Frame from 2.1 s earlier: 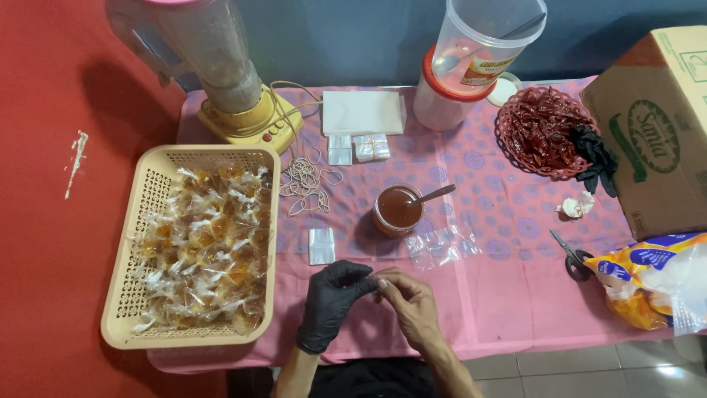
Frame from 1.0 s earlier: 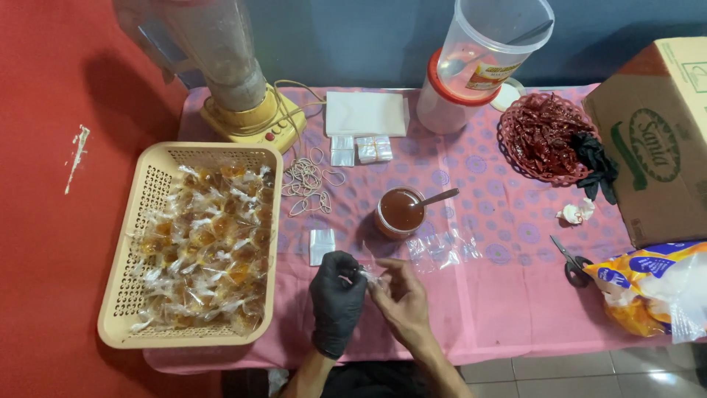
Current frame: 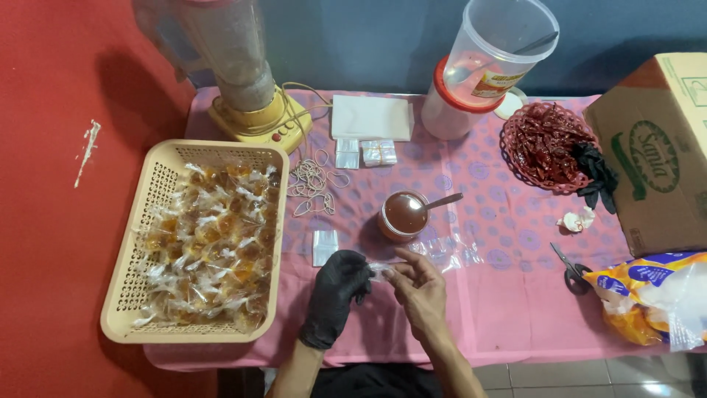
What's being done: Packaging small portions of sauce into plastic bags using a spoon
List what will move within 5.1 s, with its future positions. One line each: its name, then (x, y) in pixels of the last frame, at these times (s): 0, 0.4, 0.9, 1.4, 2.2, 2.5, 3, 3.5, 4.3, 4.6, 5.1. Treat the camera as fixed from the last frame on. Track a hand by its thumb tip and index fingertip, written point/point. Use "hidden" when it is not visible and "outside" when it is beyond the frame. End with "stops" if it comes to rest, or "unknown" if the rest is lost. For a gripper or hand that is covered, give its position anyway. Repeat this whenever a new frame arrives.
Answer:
small clear plastic bag: (379, 270) (380, 272) (379, 256) (393, 250) (376, 234) (373, 226) (368, 220) (369, 217) (371, 210) (373, 212) (378, 214)
metal spoon: (437, 203) (437, 203) (437, 203) (437, 203) (437, 203) (427, 203) (431, 211) (443, 207) (457, 195) (464, 188) (459, 190)
left hand: (373, 275)/(362, 263) (373, 271)/(373, 269) (377, 258)/(379, 266) (375, 253)/(378, 233) (369, 240)/(374, 219) (362, 235)/(367, 214) (361, 235)/(361, 209) (358, 225)/(363, 205) (363, 217)/(368, 199) (366, 223)/(371, 203) (374, 224)/(380, 204)
right hand: (387, 271)/(395, 250) (380, 275)/(383, 262) (392, 277)/(375, 262) (390, 253)/(386, 253) (439, 228)/(437, 223) (438, 199)/(432, 194) (447, 200)/(439, 203) (472, 199)/(463, 197) (500, 182)/(491, 180) (509, 171)/(498, 170) (505, 172)/(495, 171)

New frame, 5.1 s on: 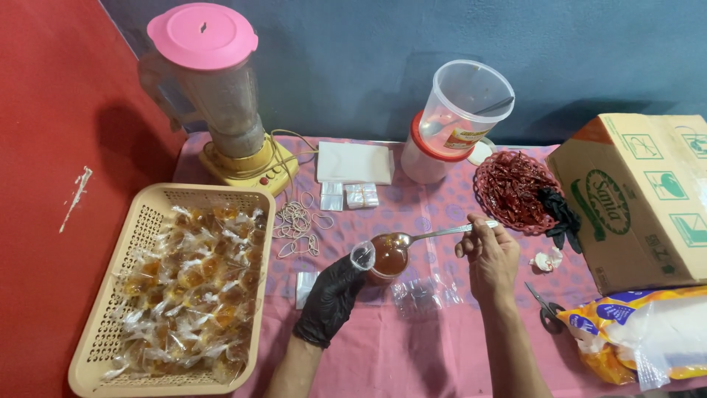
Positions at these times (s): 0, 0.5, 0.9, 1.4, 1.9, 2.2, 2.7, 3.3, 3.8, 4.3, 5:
small clear plastic bag: (362, 255) (370, 258) (370, 258) (370, 257) (360, 252) (356, 251) (355, 253) (356, 253) (363, 253) (378, 251) (377, 251)
metal spoon: (437, 233) (439, 228) (420, 236) (414, 255) (433, 239) (423, 249) (426, 249) (436, 241) (447, 234) (446, 230) (446, 244)
left hand: (359, 266)/(365, 246) (366, 266)/(374, 251) (365, 265)/(373, 249) (368, 267)/(375, 252) (357, 264)/(364, 245) (351, 266)/(354, 248) (350, 265)/(354, 249) (350, 264)/(356, 250) (360, 266)/(365, 250) (379, 263)/(387, 247) (377, 266)/(383, 247)
right hand: (478, 218)/(469, 217) (478, 207)/(466, 206) (449, 223)/(438, 220) (445, 252)/(435, 251) (474, 230)/(464, 229) (452, 245)/(445, 241) (460, 242)/(452, 240) (474, 232)/(465, 232) (487, 223)/(477, 222) (487, 212)/(476, 210) (487, 240)/(474, 238)

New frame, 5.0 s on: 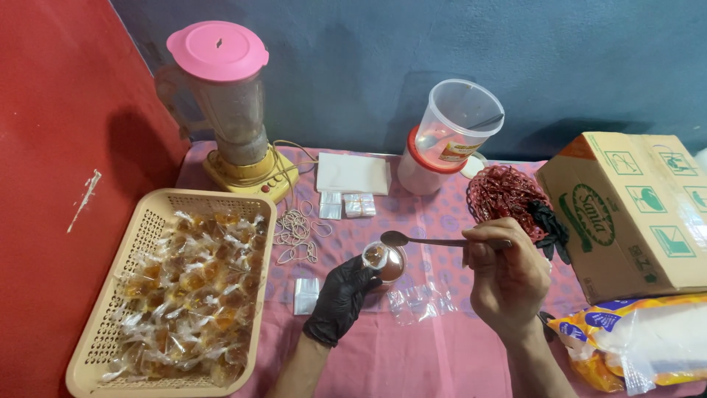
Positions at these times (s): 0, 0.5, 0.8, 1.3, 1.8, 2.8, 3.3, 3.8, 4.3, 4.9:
small clear plastic bag: (374, 255) (373, 258) (366, 262) (367, 286) (393, 321) (396, 329) (390, 329) (380, 338) (388, 331) (382, 323)
metal spoon: (442, 242) (435, 245) (421, 257) (415, 258) stops
left hand: (375, 270)/(381, 252) (375, 270)/(380, 254) (365, 276)/(371, 254) (369, 311)/(372, 283) (392, 338)/(397, 308) (394, 345)/(396, 313) (398, 353)/(398, 332) (382, 351)/(382, 349) (387, 353)/(375, 306) (380, 325)/(381, 319)
right hand: (479, 238)/(467, 237) (474, 234)/(465, 234) (449, 254)/(442, 249) (418, 295)/(426, 273) (386, 337)/(392, 297) (392, 343)/(395, 308) (389, 341)/(392, 317) (385, 347)/(375, 324) (393, 330)/(386, 325) (393, 326)/(391, 321)

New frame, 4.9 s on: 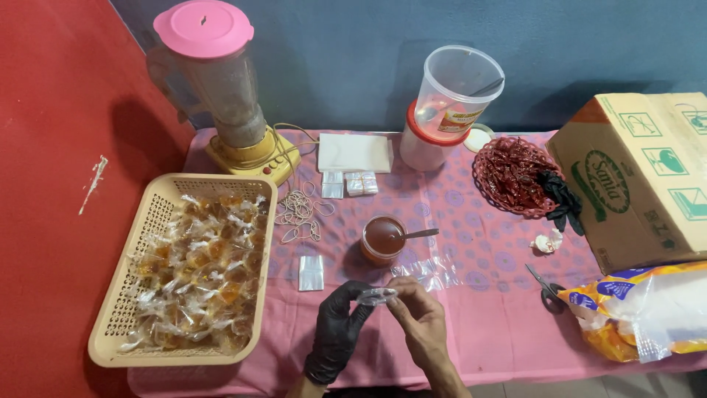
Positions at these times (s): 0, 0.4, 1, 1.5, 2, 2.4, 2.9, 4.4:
small clear plastic bag: (377, 297) (373, 305) (373, 309) (376, 313) (373, 313) (380, 311) stops
left hand: (375, 299)/(376, 294) (387, 304)/(384, 301) (384, 305)/(380, 299) (377, 309)/(377, 287) (387, 310)/(378, 287) (388, 312)/(382, 309) (382, 305)/(375, 305) (386, 310)/(382, 307)
right hand: (388, 300)/(386, 295) (388, 301)/(389, 304) (385, 303)/(385, 292) (385, 308)/(380, 281) (387, 302)/(381, 280) (388, 306)/(377, 294) (398, 291)/(399, 254) (395, 292)/(382, 265)

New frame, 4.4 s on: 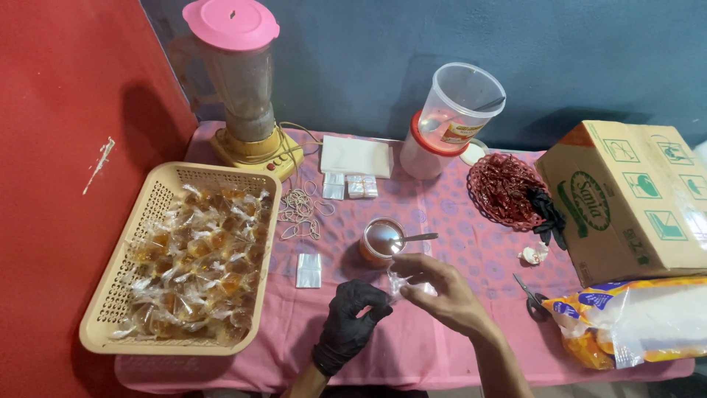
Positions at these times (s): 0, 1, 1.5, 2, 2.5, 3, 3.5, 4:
small clear plastic bag: (382, 302) (373, 299) (374, 288) (373, 305) (373, 300) (380, 291) (382, 297) (370, 299)
left hand: (390, 306)/(387, 302) (382, 291)/(375, 294) (380, 292)/(373, 295) (389, 301)/(378, 298) (381, 301)/(375, 300) (387, 299)/(378, 285) (376, 300)/(373, 283) (369, 289)/(367, 281)
right hand: (404, 287)/(391, 261) (397, 283)/(396, 259) (389, 304)/(386, 269) (401, 291)/(384, 245) (396, 279)/(387, 256) (403, 289)/(382, 262) (385, 289)/(378, 280) (374, 295)/(366, 288)

